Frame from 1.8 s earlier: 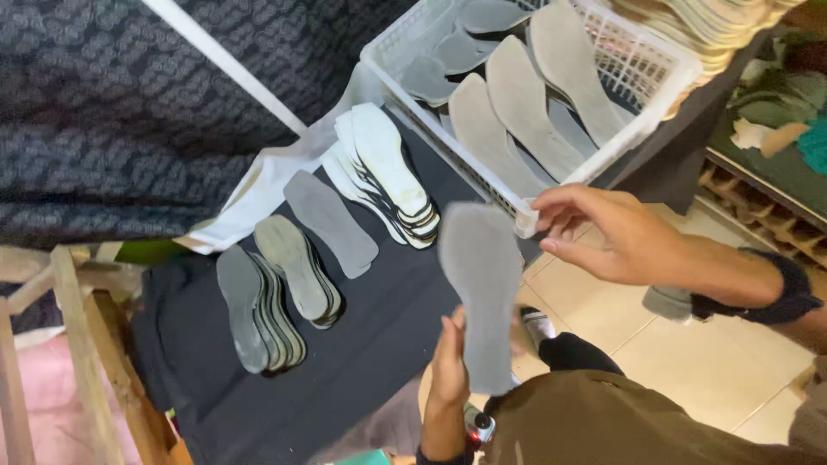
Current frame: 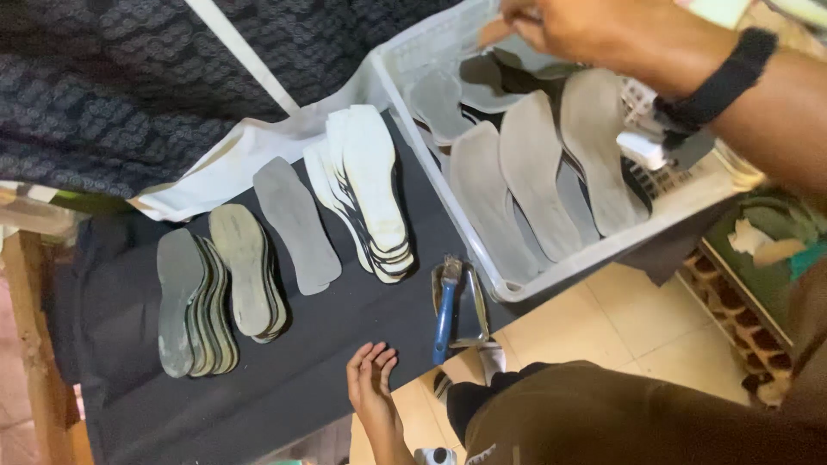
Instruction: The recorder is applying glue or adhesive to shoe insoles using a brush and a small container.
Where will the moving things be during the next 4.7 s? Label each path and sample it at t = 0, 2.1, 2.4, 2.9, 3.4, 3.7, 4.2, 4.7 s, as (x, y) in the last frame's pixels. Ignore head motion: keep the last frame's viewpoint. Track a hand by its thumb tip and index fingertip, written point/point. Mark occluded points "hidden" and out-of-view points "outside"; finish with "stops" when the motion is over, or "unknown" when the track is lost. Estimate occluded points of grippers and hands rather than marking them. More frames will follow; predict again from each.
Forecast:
gray insole: (297, 226) (297, 226) (297, 226) (292, 205) (278, 214) (247, 234) (273, 335) (330, 345)
left hand: (363, 359)/(369, 344) (223, 409)/(236, 393) (210, 416)/(224, 400) (201, 419)/(215, 404) (207, 417)/(220, 402) (215, 415)/(227, 402) (275, 396)/(285, 358) (334, 355)/(354, 329)
right hand: (510, 30)/(510, 25) (234, 357)/(250, 345) (251, 252)/(258, 243) (306, 249)/(316, 239) (294, 255)/(304, 243) (254, 304)/(275, 267) (292, 413)/(308, 376) (383, 418)/(382, 386)

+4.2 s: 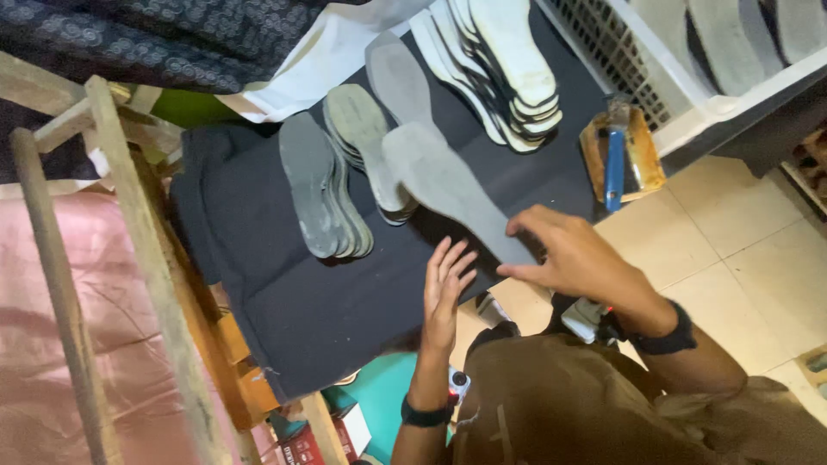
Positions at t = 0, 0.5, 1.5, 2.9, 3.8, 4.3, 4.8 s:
gray insole: (459, 196) (505, 217) (551, 199) (571, 171) (561, 167) (566, 164) (576, 164)
blue-handled glue brush: (615, 158) (615, 158) (622, 150) (692, 150) (666, 150) (702, 153) (698, 151)
left hand: (450, 273)/(444, 240) (512, 224)/(515, 205) (550, 213)/(564, 200) (570, 187)/(586, 178) (526, 199)/(590, 189) (526, 193)/(574, 165) (533, 189)/(586, 161)
right hand: (501, 271)/(511, 232) (604, 268)/(597, 236) (644, 190)/(627, 161) (705, 147)/(712, 130) (673, 149)/(676, 134) (704, 155)/(720, 139) (707, 151)/(717, 137)

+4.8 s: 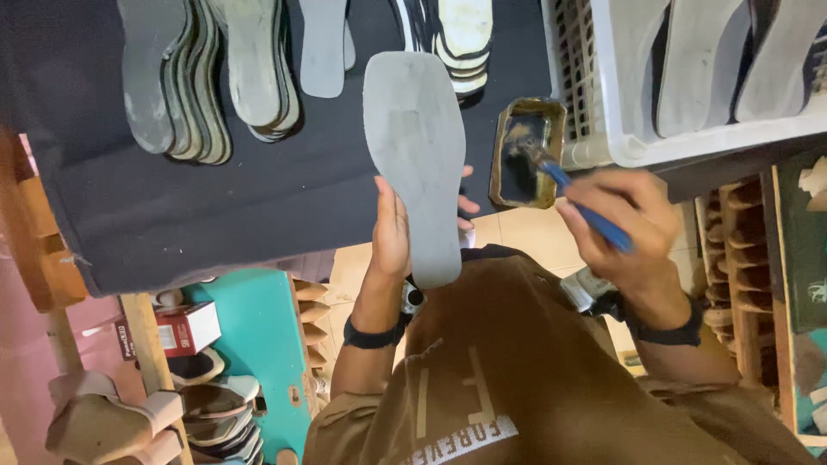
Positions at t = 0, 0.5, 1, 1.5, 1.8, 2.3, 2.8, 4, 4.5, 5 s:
gray insole: (420, 165) (436, 170) (459, 194) (459, 208) (439, 202) (461, 217) (465, 218) (457, 194) (424, 182) (402, 211)
blue-handled glue brush: (569, 189) (605, 185) (548, 189) (573, 169) (511, 251) (557, 200) (599, 185) (553, 253) (516, 240) (472, 260)
left hand: (372, 177)/(452, 161) (385, 173)/(466, 164) (414, 183)/(483, 208) (416, 190)/(484, 204) (396, 183)/(456, 195) (417, 199)/(482, 215) (420, 198)/(486, 221) (416, 175)/(479, 186) (380, 173)/(442, 171) (363, 223)/(418, 207)
right hand: (559, 198)/(570, 188) (604, 194)/(616, 172) (536, 231)/(546, 208) (559, 198)/(571, 175) (510, 278)/(508, 257) (542, 238)/(552, 219) (581, 213)/(596, 192) (545, 270)/(548, 257) (504, 268)/(513, 251) (468, 275)/(469, 267)

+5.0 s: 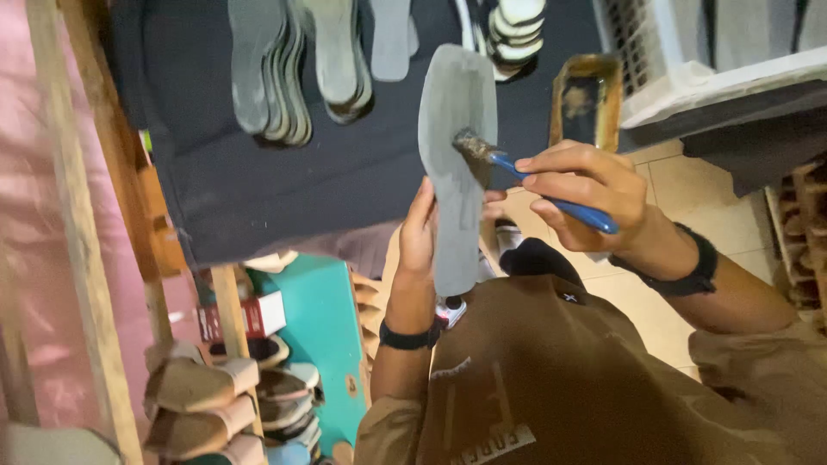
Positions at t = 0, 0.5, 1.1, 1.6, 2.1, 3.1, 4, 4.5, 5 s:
gray insole: (457, 168) (455, 202) (441, 209) (422, 204) (429, 199) (433, 168) (434, 164) (419, 167) (424, 168)
blue-handled glue brush: (532, 181) (522, 229) (498, 260) (475, 281) (476, 230) (490, 255) (469, 218) (474, 210) (464, 266)
left hand: (422, 178)/(472, 166) (420, 209)/(455, 195) (404, 217)/(445, 203) (386, 212)/(433, 197) (396, 208)/(440, 194) (405, 196)/(436, 170) (409, 191)/(445, 175) (396, 200)/(429, 182) (397, 199)/(423, 177)
right hand: (528, 198)/(530, 185) (519, 237)/(514, 224) (502, 273)/(496, 259) (479, 290)/(473, 279) (477, 243)/(475, 231) (493, 266)/(484, 255) (470, 232)/(470, 214) (468, 226)/(462, 216) (467, 279)/(460, 265)

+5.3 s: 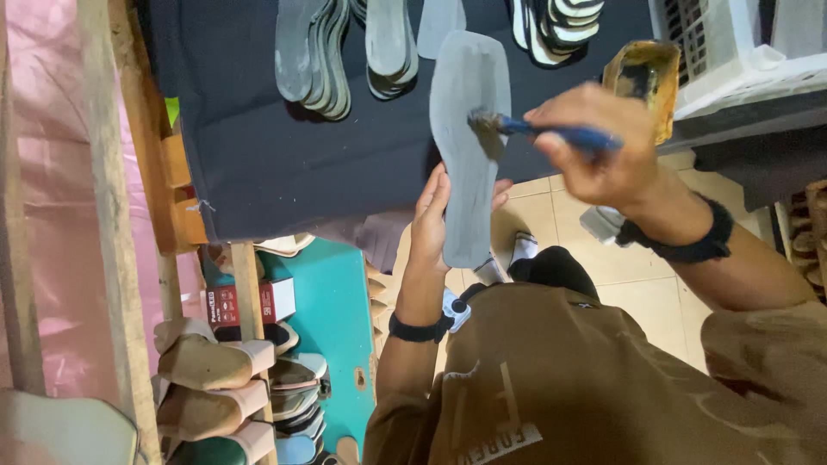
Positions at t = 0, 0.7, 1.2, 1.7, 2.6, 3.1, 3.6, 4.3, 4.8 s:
gray insole: (469, 149) (499, 144) (511, 149) (516, 164) (526, 177) (539, 180) (541, 202) (515, 197) (517, 200)
blue-handled glue brush: (543, 130) (589, 105) (568, 215) (580, 213) (603, 249) (673, 155) (703, 137) (652, 123) (648, 132)
left hand: (443, 174)/(467, 151) (469, 165)/(493, 146) (481, 167)/(506, 154) (490, 180)/(511, 168) (501, 184)/(522, 171) (513, 186)/(534, 176) (516, 205)/(537, 198) (489, 209)/(510, 193) (494, 210)/(514, 196)
right hand: (537, 139)/(536, 126) (582, 114)/(580, 100) (559, 233)/(552, 219) (572, 241)/(570, 218) (584, 262)/(587, 245) (645, 177)/(663, 157) (690, 133)/(687, 134) (632, 128)/(645, 121) (626, 136)/(633, 129)

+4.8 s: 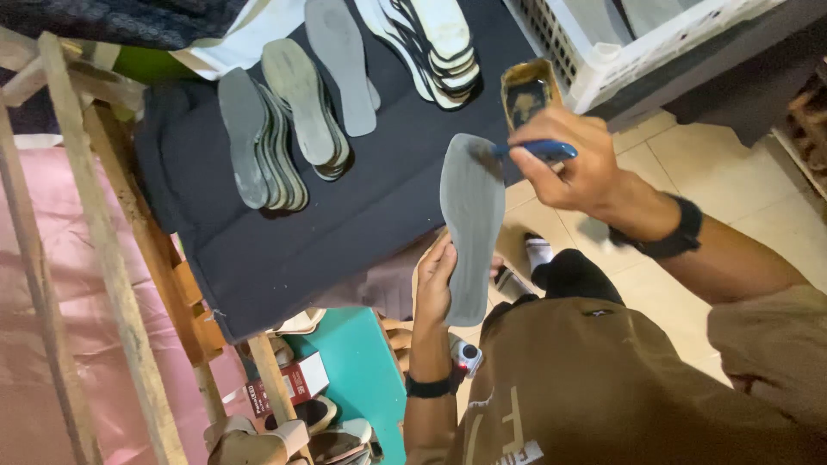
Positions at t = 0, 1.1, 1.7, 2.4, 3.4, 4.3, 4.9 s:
gray insole: (472, 227) (498, 175) (488, 182) (383, 243) (372, 190) (399, 164) outside
blue-handled glue brush: (523, 152) (601, 255) (642, 236) (558, 127) (493, 122) stops
left hand: (452, 243)/(470, 223) (487, 202)/(495, 178) (492, 216)/(489, 190) (384, 267)/(384, 245) (359, 206)/(364, 185) (380, 200)/(371, 163) (399, 215)/(404, 201)
right hand: (513, 159)/(514, 152) (607, 282)/(600, 262) (653, 261)/(644, 247) (552, 158)/(544, 136) (453, 220)/(438, 192) (490, 187)/(479, 165) outside

